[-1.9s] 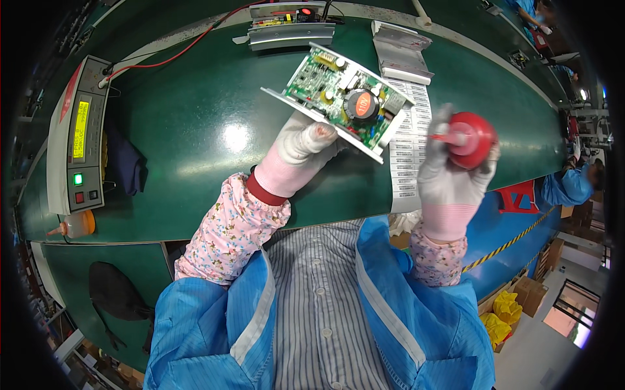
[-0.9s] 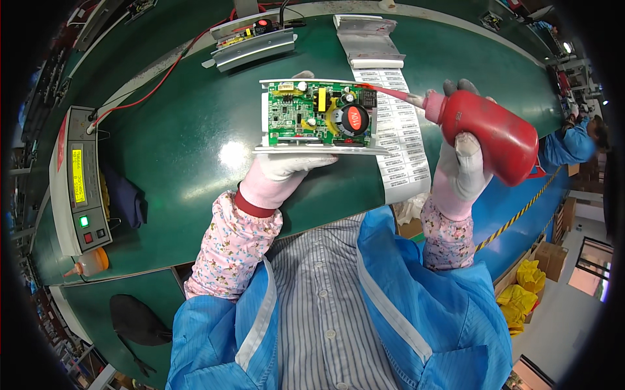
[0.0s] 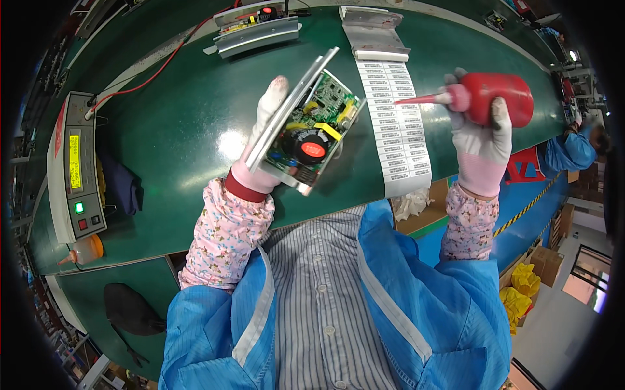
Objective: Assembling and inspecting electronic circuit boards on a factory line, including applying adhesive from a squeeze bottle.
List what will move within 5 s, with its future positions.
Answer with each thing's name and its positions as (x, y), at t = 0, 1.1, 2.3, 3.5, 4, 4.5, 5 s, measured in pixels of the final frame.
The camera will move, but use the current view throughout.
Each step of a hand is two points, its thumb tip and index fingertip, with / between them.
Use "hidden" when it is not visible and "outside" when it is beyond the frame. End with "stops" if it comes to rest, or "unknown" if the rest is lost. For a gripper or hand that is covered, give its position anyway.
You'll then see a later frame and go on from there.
green circuit board in aluminium bracket: (308, 127) (328, 148) (358, 140) (379, 165) (330, 124) (326, 133) (326, 133)
red squeeze bottle: (490, 99) (470, 89) (507, 122) (505, 99) (495, 124) (501, 145) (501, 145)
left hand: (271, 97)/(326, 97) (315, 112)/(334, 119) (364, 190)/(359, 118) (374, 205)/(386, 139) (324, 115)/(310, 99) (274, 106)/(255, 83) (268, 26)/(261, 6)
right hand: (495, 102)/(478, 76) (454, 103)/(456, 67) (517, 121)/(496, 113) (498, 109)/(494, 80) (495, 122)/(488, 123) (495, 110)/(507, 94) (276, 6)/(285, 6)

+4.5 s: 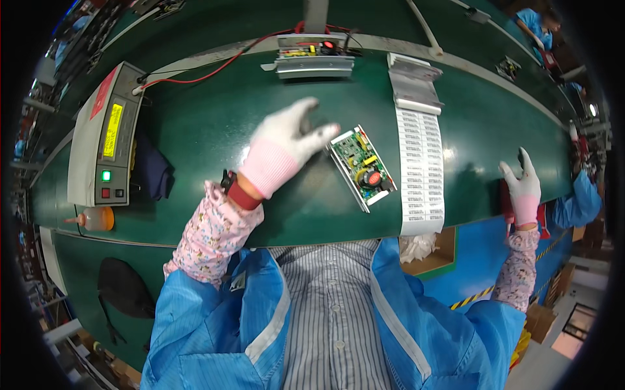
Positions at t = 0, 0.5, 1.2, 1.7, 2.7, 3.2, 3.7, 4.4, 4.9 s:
green circuit board in aluminium bracket: (360, 168) (360, 168) (360, 168) (360, 168) hidden hidden (340, 137) (338, 133) (317, 60)
green circuit board in aluminium bracket: (313, 57) (319, 56) (247, 11) (191, 39) stops
black test cable with plug: (347, 43) (345, 40) (372, 92) (372, 95) (379, 122) (378, 119) (376, 117) (368, 113) (351, 41)
left hand: (328, 135)/(314, 111) (329, 62)/(326, 41) (244, 23)/(237, 4) (324, 133)/(331, 103) unknown
right hand: (506, 166)/(518, 151) (340, 46)/(346, 46) (359, 98)/(360, 94) (362, 99)/(363, 95) (367, 132)/(373, 132) (366, 129)/(373, 135) (362, 129)/(377, 136) (362, 133)/(374, 136) (380, 131)/(381, 117)

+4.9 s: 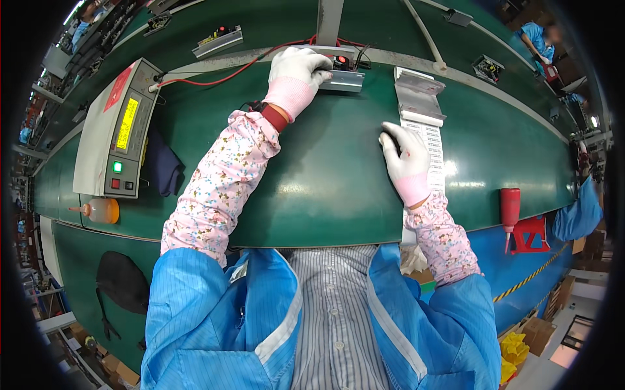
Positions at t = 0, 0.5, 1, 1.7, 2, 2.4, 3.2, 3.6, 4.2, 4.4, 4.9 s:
green circuit board in aluminium bracket: (487, 68) (487, 68) (487, 68) (487, 68) (487, 68) (487, 68) (487, 68) (487, 68) (468, 35) (410, 85) (362, 146)
strip of barcode labels: (431, 171) (431, 171) (431, 171) (431, 171) (452, 196) (444, 167) (423, 170) (421, 187) stops
single barcode label: hidden hidden hidden hidden hidden (451, 208) (484, 79) (471, 26) (493, 9) (469, 30) (367, 127)
left hand: (328, 77)/(328, 68) (130, 132)/(108, 118) (109, 160)/(90, 150) (394, 215)/(392, 204) (428, 219)/(424, 216) (441, 190)/(434, 200) (437, 189)/(435, 174) (425, 181)/(423, 170) (422, 185)/(426, 168) (420, 169)/(423, 147) (340, 130)/(340, 120)
right hand: (387, 136)/(388, 124) (394, 141)/(393, 127) (421, 153)/(420, 134) (443, 231)/(454, 215) (452, 230)/(456, 211) (460, 215)/(462, 202) (487, 92)/(489, 88) (474, 50)/(473, 28) (474, 40)/(494, 17) (426, 86)/(426, 32) (384, 128)/(382, 123)

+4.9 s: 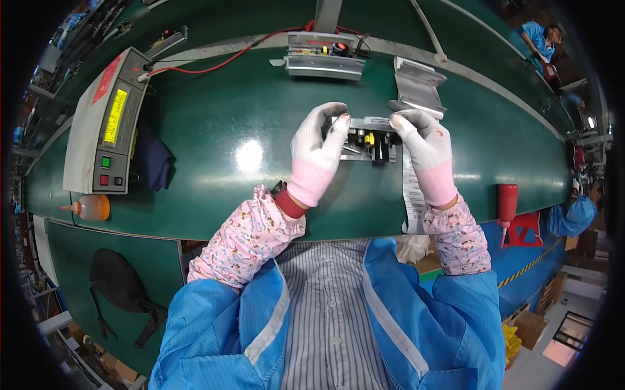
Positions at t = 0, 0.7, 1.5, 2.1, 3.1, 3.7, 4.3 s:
green circuit board in aluminium bracket: (367, 140) (368, 144) (372, 145) (382, 123) (369, 121) stops
red squeeze bottle: (507, 203) (507, 203) (507, 203) (507, 203) (471, 173) (443, 166) (483, 153)
left hand: (346, 124)/(345, 113) (356, 127)/(354, 122) (356, 123)/(345, 109) (395, 163)/(395, 133) (371, 158)/(366, 133) (366, 157)/(366, 136) (368, 151)/(363, 124)
right hand: (394, 123)/(391, 117) (387, 121)/(381, 120) (429, 146)/(433, 123) (420, 136)/(422, 110) (446, 182)/(476, 142) (402, 175)/(445, 137) (490, 162)/(471, 129)

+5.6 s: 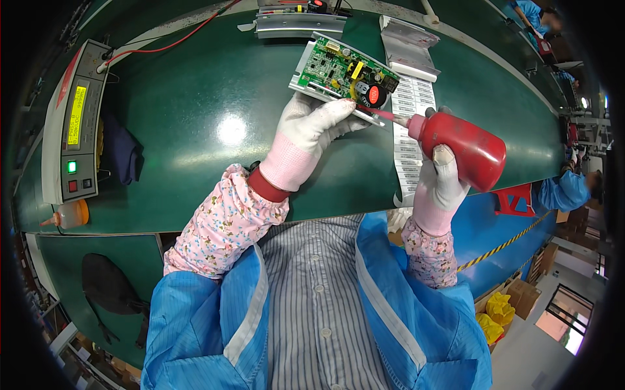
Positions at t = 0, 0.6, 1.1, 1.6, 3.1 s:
green circuit board in aluminium bracket: (346, 76) (343, 92) (364, 103) (364, 92) (346, 129)
red squeeze bottle: (460, 148) (506, 146) (504, 151) (507, 167) (494, 118)
left hand: (343, 105)/(345, 80) (347, 130)/(360, 73) (374, 149)/(358, 57) (362, 144)/(366, 80) (338, 91)/(369, 106)
right hand: (434, 149)/(467, 128) (523, 164)/(491, 113) (482, 152)/(511, 121) (481, 156)/(524, 133) (471, 129)/(482, 102)

